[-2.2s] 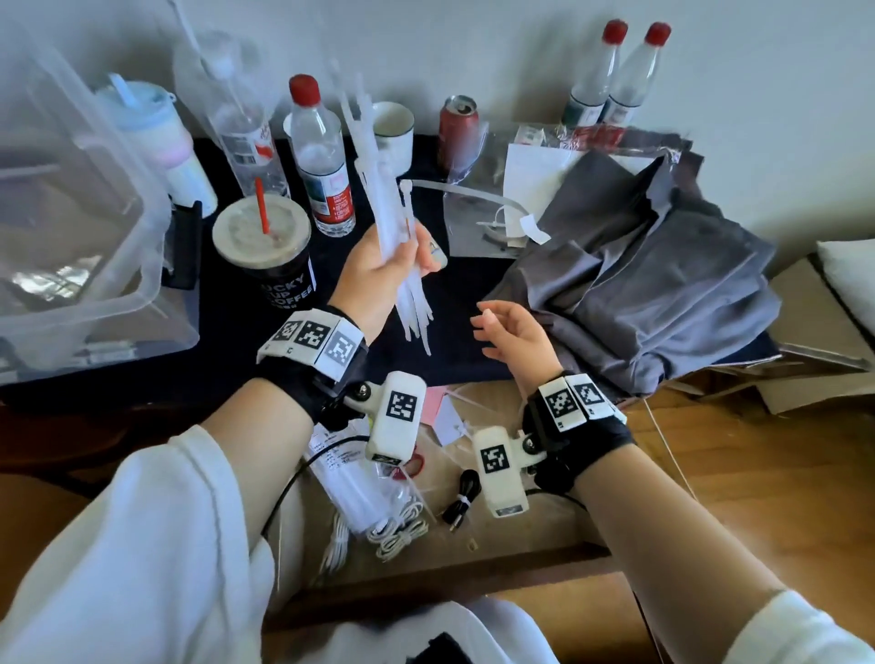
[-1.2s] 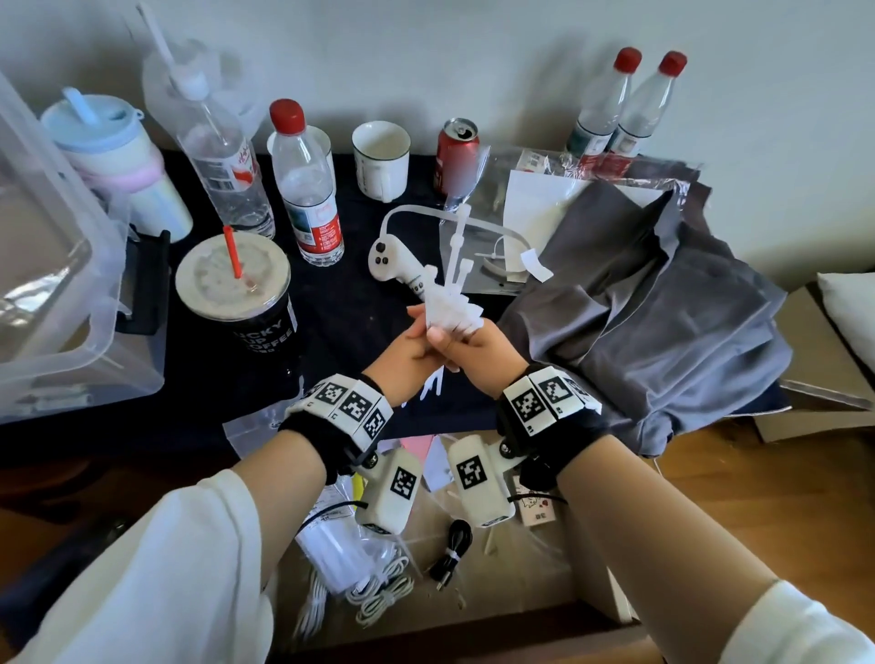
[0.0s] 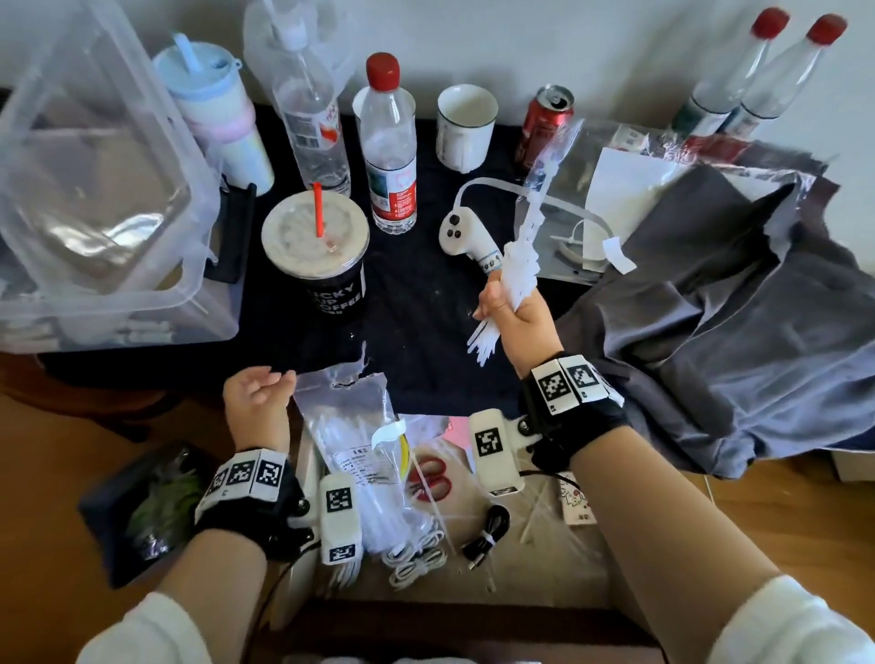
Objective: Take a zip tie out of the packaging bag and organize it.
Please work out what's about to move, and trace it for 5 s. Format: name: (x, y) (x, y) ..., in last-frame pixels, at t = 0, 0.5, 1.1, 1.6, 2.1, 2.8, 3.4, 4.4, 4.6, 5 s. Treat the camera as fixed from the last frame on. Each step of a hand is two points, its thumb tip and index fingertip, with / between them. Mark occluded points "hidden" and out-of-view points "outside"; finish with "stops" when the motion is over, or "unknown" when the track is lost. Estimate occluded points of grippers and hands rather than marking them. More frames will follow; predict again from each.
large bundle of white zip ties: (513, 283) (509, 305) (528, 309) (519, 355) (563, 363) (590, 430) (678, 405) (599, 372) (601, 371) (663, 382)
clear labeled zip tie bag: (358, 449) (371, 449) (433, 404) (429, 393) (461, 389) (449, 385) (496, 425) (518, 506) (511, 498) (478, 508)
left hand: (294, 375)/(282, 372) (343, 397)/(335, 406) (407, 387)/(412, 386) (383, 353)/(402, 365) (462, 410)/(484, 391) (455, 400)/(468, 397) (489, 456)/(493, 442) (528, 529)/(521, 462) (518, 459)/(526, 452) (480, 490)/(484, 443)
right hand: (487, 281)/(481, 291) (485, 305)/(480, 324) (497, 319)/(489, 341) (481, 410)/(487, 386) (506, 386)/(513, 398) (546, 496)/(558, 488) (620, 387)/(604, 394) (550, 401)/(586, 422) (554, 402)/(589, 421) (673, 351)/(695, 446)

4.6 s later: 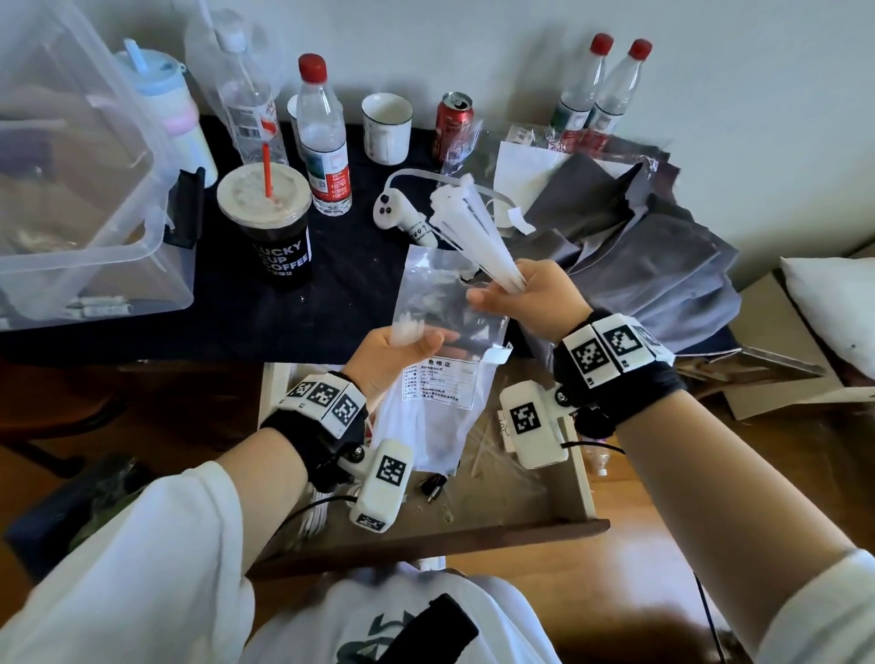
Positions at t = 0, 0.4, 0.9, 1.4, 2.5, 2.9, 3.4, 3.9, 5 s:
large bundle of white zip ties: (495, 260) (535, 259) (496, 258) (477, 295) (509, 287) (501, 308) (499, 306) (513, 317) (521, 309)
clear labeled zip tie bag: (440, 359) (415, 361) (421, 363) (431, 376) (404, 375) stops
left hand: (444, 339)/(452, 340) (414, 342)/(420, 340) (423, 350)/(430, 348) (451, 379)/(465, 344) (425, 371)/(437, 342) (423, 379)/(438, 350) (423, 380)/(439, 349) (430, 382)/(438, 359) (438, 360)/(428, 355)
right hand: (466, 290)/(492, 302) (539, 237)/(560, 299) (478, 315)/(479, 305) (476, 353)/(468, 338) (508, 279)/(516, 323) (491, 300)/(532, 333) (489, 302)/(539, 326) (493, 319)/(545, 329) (501, 314)/(518, 305)

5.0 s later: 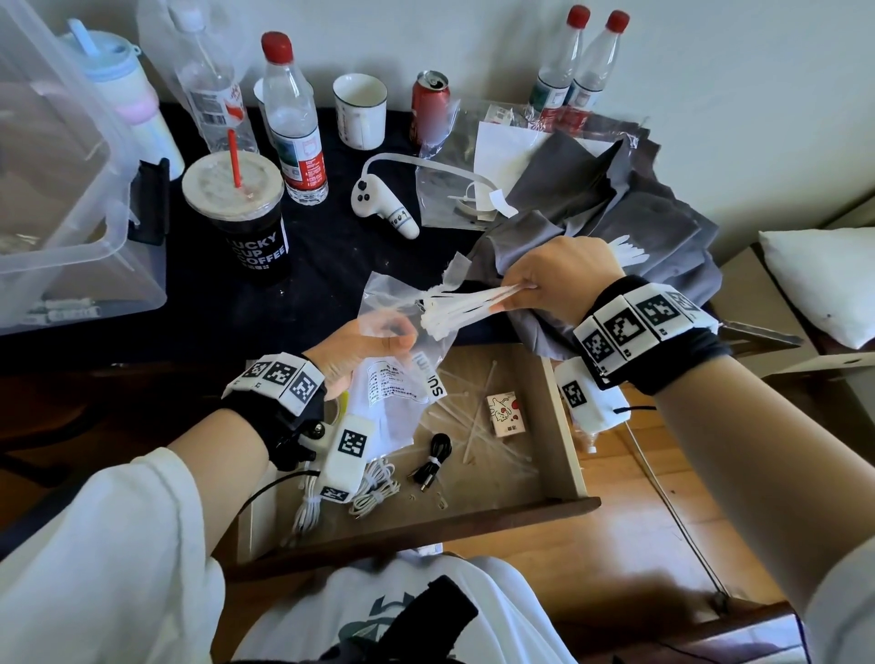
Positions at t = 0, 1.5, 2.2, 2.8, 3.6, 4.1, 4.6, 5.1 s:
large bundle of white zip ties: (506, 294) (497, 315) (467, 304) (459, 294) (447, 284) (439, 282) (557, 165) (498, 189)
clear labeled zip tie bag: (394, 367) (410, 382) (402, 378) (399, 375) (407, 363) (404, 363) (369, 363) (397, 345)
left hand: (424, 350)/(413, 345) (441, 363)/(442, 350) (429, 340)/(433, 328) (424, 323)/(427, 319) (429, 337)/(432, 306) (427, 345)/(429, 309) (382, 331)/(380, 321) (411, 314)/(422, 297)
right hand: (485, 300)/(502, 290) (482, 319)/(531, 330) (453, 315)/(444, 302) (463, 280)/(441, 280) (451, 296)/(458, 284) (436, 277)/(450, 277) (530, 160)/(530, 174) (462, 186)/(460, 221)

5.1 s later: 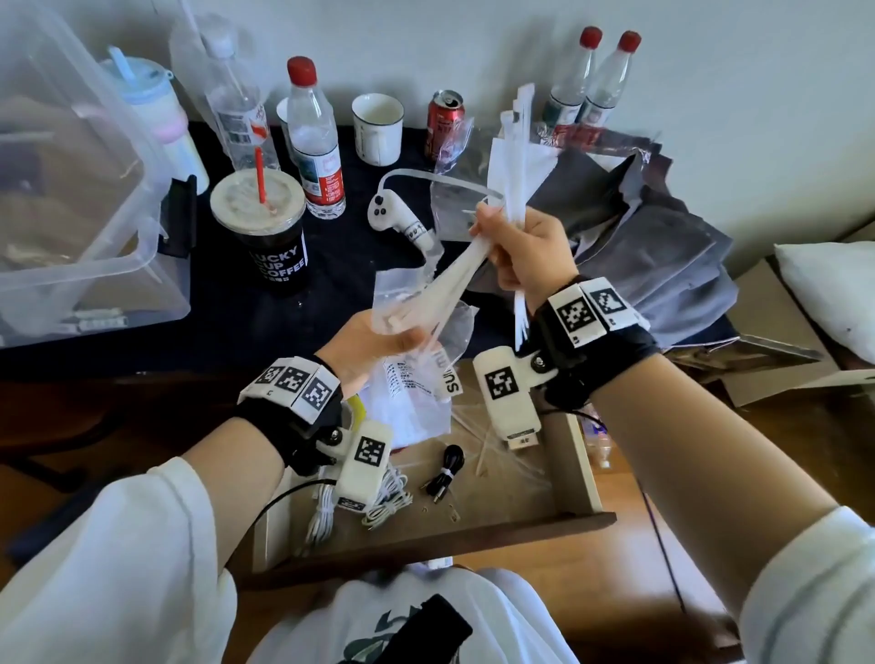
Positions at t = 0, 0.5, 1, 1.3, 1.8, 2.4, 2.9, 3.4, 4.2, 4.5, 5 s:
large bundle of white zip ties: (515, 205) (484, 233) (510, 207) (509, 272) (508, 279) hidden hidden hidden hidden hidden hidden
clear labeled zip tie bag: (416, 356) (422, 343) (416, 346) (407, 351) (415, 368) (394, 372) (387, 396) (399, 379) (372, 387) stops
small bunch of white zip ties: (479, 438) (479, 438) (479, 438) (479, 438) (479, 438) (479, 438) (479, 438) (479, 438) (479, 438) (479, 438) (453, 391)
left hand: (431, 327)/(439, 309) (410, 270)/(451, 275) (405, 287)/(441, 281) (399, 300)/(431, 294) (415, 296)/(453, 312) (381, 321)/(416, 318) (378, 347)/(386, 350) (394, 327)/(411, 339) (354, 343)/(378, 342) (353, 347)/(373, 343) (342, 352)/(367, 347)
right hand: (481, 202)/(479, 236) (453, 253)/(493, 270) (503, 199)/(502, 241) (498, 258)/(511, 281) (472, 300)/(484, 294) (524, 283)/(514, 274) (465, 308)/(480, 270) (442, 308)/(463, 259) (480, 439)/(487, 435) (470, 451)/(494, 411) (477, 447)/(485, 407)

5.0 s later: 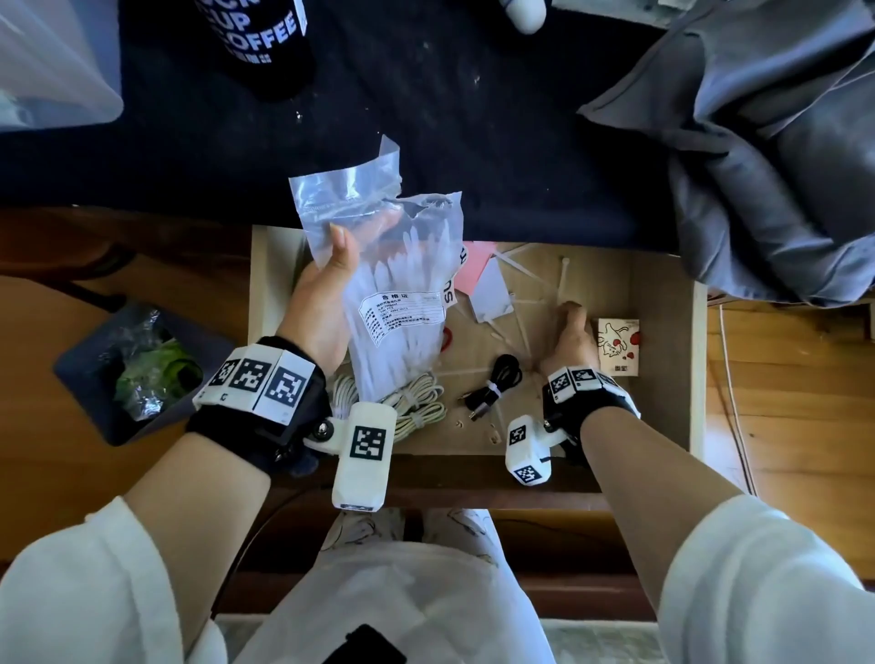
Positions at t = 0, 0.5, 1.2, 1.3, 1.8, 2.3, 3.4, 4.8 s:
clear labeled zip tie bag: (394, 285) (403, 288) (397, 280) (396, 276) (400, 282) (331, 266) (431, 214) (384, 190)
small bunch of white zip ties: (536, 309) (539, 312) (531, 268) (515, 264) (518, 295) (595, 275) (573, 225) (754, 187)
left hand: (346, 220)/(400, 211) (370, 221)/(412, 214) (359, 207)/(413, 203) (363, 209)/(416, 204) (353, 217)/(414, 211) (223, 157)/(337, 167) outside/(530, 83) outside
right hand: (539, 363)/(561, 312) (557, 343)/(560, 335) (526, 257)/(533, 257) (493, 263)/(511, 248) (527, 321)/(534, 308) (577, 306)/(609, 342) (561, 246)/(554, 277) (730, 104)/(682, 93)

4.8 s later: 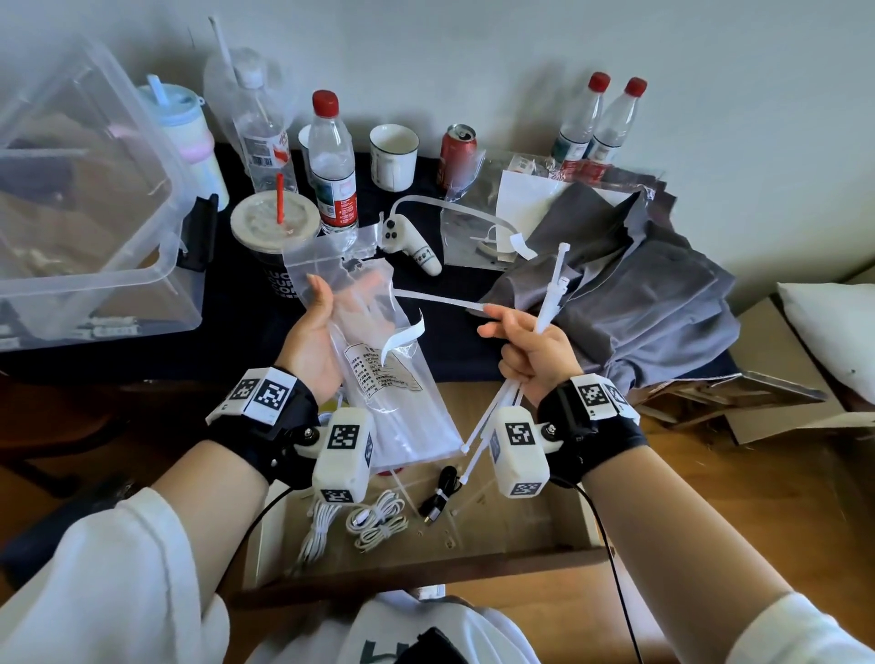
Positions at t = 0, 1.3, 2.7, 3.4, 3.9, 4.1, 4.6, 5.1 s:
clear labeled zip tie bag: (372, 353) (371, 399) (405, 398) (367, 384) (387, 375) (381, 374) (361, 340) (376, 310)
small bunch of white zip ties: (530, 342) (552, 320) (539, 325) (571, 328) (461, 338) (452, 334) (507, 255) (477, 276)
left hand: (314, 274)/(391, 277) (336, 310)/(395, 336) (354, 304)/(430, 337) (314, 300)/(396, 334) (342, 289)/(417, 334) (332, 287)/(411, 321) (306, 268)/(369, 282) (324, 242)/(383, 259)
right hand: (504, 315)/(485, 312) (622, 277)/(593, 315) (591, 283)/(566, 319) (644, 276)/(612, 306) (436, 375)/(444, 372) (438, 346)/(445, 370) (503, 224)/(485, 253) (463, 271)/(453, 284)

